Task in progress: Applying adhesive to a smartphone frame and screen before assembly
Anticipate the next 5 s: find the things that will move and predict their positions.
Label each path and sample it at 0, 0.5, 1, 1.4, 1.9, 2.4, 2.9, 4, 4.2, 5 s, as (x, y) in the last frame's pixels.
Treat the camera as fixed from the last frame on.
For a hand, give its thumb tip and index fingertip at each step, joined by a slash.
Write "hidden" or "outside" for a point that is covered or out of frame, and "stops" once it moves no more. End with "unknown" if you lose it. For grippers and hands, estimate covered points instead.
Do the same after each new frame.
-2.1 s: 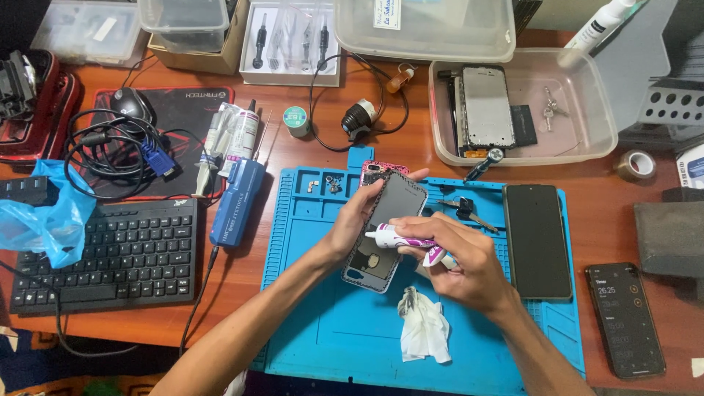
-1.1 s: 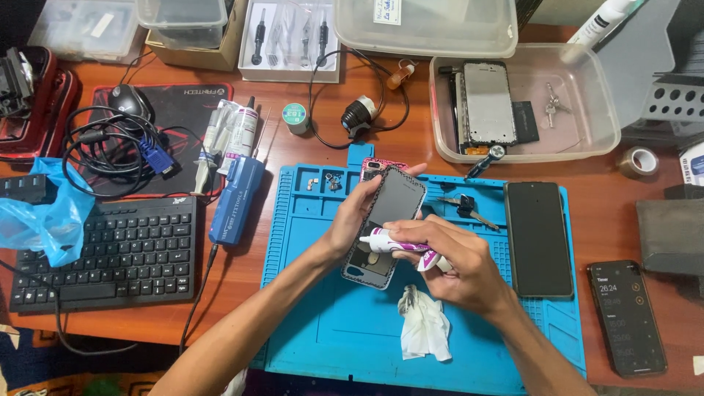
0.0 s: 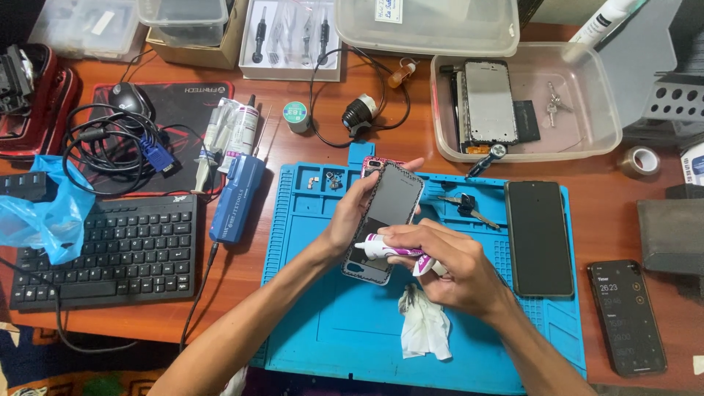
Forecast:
red phone back cover with gray inside: (384, 223) (383, 223) (382, 221) (382, 220) (382, 221) (377, 217) (361, 200) (283, 162) (303, 177) (302, 196)
white and purple glue tube: (398, 251) (396, 255) (393, 258) (392, 260) (390, 266) (480, 189) (460, 199) (448, 213) (461, 209) (484, 197)
left hand: (382, 166)/(423, 172) (381, 167)/(423, 172) (379, 169)/(422, 172) (378, 169)/(419, 170) (378, 172)/(421, 173) (367, 165)/(412, 148) (345, 152)/(393, 135) (250, 103)/(286, 109) (280, 112)/(304, 118) (408, 193)/(362, 142)
right hand: (393, 261)/(385, 248) (391, 264)/(385, 252) (387, 268)/(379, 256) (389, 269)/(379, 258) (387, 276)/(377, 262) (492, 189)/(481, 166) (466, 193)/(466, 181) (446, 213)/(470, 169) (460, 210)/(485, 162) (485, 195)/(523, 151)

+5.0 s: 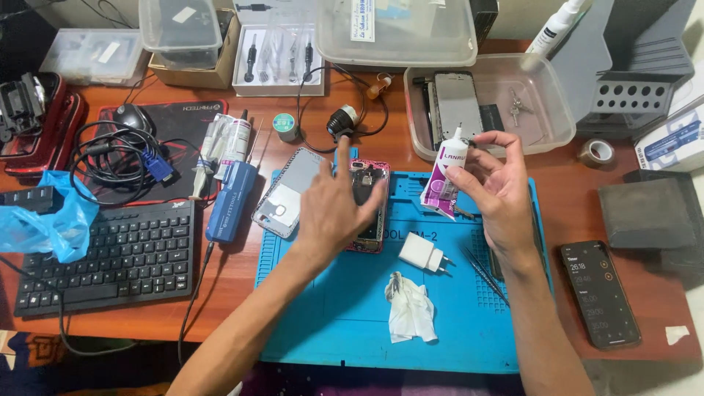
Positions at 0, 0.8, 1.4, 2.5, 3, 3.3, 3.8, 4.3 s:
white and purple glue tube: (447, 174) (375, 182) (370, 186) (375, 204) stops
small black glue cap: hidden (427, 179) (421, 174) (421, 191) stops
left hand: (384, 178)/(344, 137) (381, 192)/(387, 164) (374, 202)/(390, 185) (376, 206)/(373, 190) stops
right hand: (446, 170)/(476, 133) (425, 185)/(421, 175) (412, 179)/(418, 170) (419, 192)/(411, 185) (417, 194)/(411, 188) stops

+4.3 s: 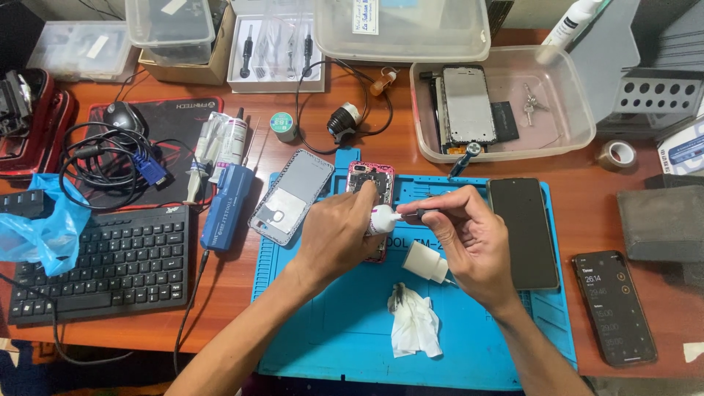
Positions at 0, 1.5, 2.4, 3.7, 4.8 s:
red phone back cover with gray inside: (292, 197) (292, 197) (304, 189) (432, 153) (453, 154)
white and purple glue tube: (377, 220) (384, 221) (407, 159) stops
small black glue cap: (424, 213) (405, 216) (435, 192) hidden hidden
red-framed smartphone body: (371, 198) (371, 198) (371, 198) (371, 198) (356, 172)
left hand: (379, 221)/(376, 204) (369, 205)/(370, 205) (316, 204)/(297, 138) (337, 171)/(324, 133) (321, 150)/(361, 143)
right hand: (424, 216)/(416, 208) (403, 197)/(422, 235) (442, 171)/(426, 190) (443, 184)/(433, 155) (457, 199)/(462, 146)

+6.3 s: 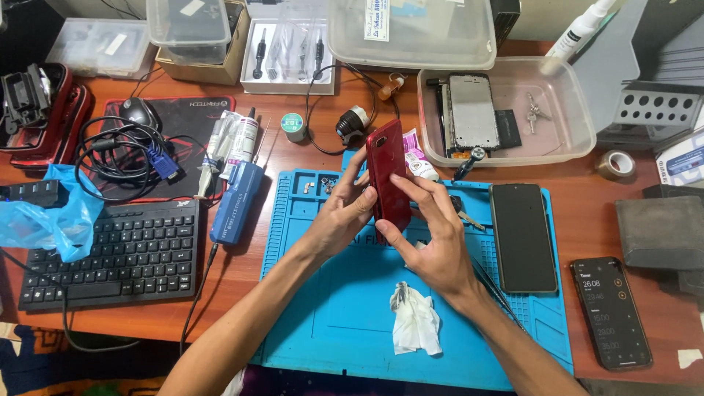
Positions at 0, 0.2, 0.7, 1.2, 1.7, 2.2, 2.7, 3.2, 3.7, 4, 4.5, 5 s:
red phone back cover with gray inside: (388, 176) (388, 176) (389, 176) (385, 177) (368, 177) (390, 165) (390, 184) (395, 196) (396, 196) (394, 186) (387, 207) (391, 210)
red-framed smartphone body: (373, 179) (373, 180) (373, 179) (371, 181) (361, 179) (383, 171) (382, 189) (386, 203) (387, 204) (383, 195) (378, 208) (383, 212)
left hand: (377, 188)/(377, 139) (377, 189)/(377, 140) (381, 191)/(380, 139) (380, 193)/(369, 137) (366, 173)/(334, 123) (374, 176)/(337, 125) (360, 183)/(366, 166) (368, 188)/(371, 186) (368, 189)/(376, 184) (367, 178)/(372, 172) (366, 192)/(376, 182) (369, 201)/(374, 192)
right hand: (381, 223)/(394, 174) (379, 224)/(392, 175) (380, 226)/(390, 177) (379, 228)/(388, 180) (373, 232)/(382, 184) (410, 205)/(407, 178) (411, 223)/(408, 199) (407, 236)/(406, 219) (406, 235)/(405, 220) (406, 219)/(403, 211) (396, 237)/(400, 223) (400, 241)/(409, 235)

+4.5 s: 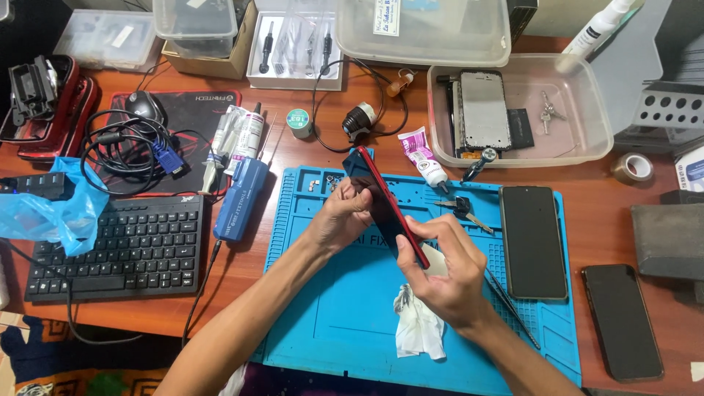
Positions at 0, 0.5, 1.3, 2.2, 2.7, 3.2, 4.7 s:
red phone back cover with gray inside: (394, 207) (398, 211) (397, 187) (402, 209) (386, 200) (383, 200) (376, 198)
red-framed smartphone body: (384, 208) (389, 212) (400, 227) (411, 241) hidden hidden hidden
left hand: (372, 191)/(383, 180) (375, 200)/(381, 191) (413, 225)/(410, 207) (406, 221)/(418, 207) (407, 215)/(410, 208) (402, 213)/(404, 213) (392, 227)/(414, 206)
right hand: (402, 238)/(407, 224) (406, 243)/(415, 237) (408, 220)/(423, 192) (418, 240)/(441, 218) (410, 242)/(420, 232) (411, 250)/(423, 240) (400, 249)/(402, 254)

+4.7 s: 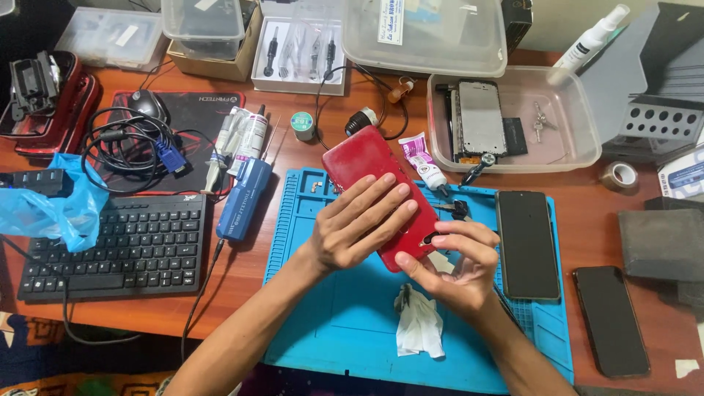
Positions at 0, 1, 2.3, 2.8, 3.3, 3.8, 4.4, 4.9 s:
red phone back cover with gray inside: (382, 199) (397, 199) (410, 196) (400, 195) (390, 194) hidden hidden hidden
red-framed smartphone body: hidden hidden (410, 203) (409, 192) (407, 183) (406, 174) (389, 201) (485, 165)
left hand: (398, 226)/(419, 207) (409, 211)/(427, 197) (392, 196)/(404, 178) (396, 211)/(417, 199) (393, 201)/(408, 194) (374, 179)/(372, 144) (388, 189)/(384, 170) (472, 179)/(475, 129)
right hand: (403, 249)/(406, 254) (421, 258)/(401, 229) (439, 207)/(439, 202) (424, 216)/(420, 217) (419, 218)/(409, 212) (454, 191)/(463, 193) (406, 212)/(401, 187) (505, 183)/(515, 143)

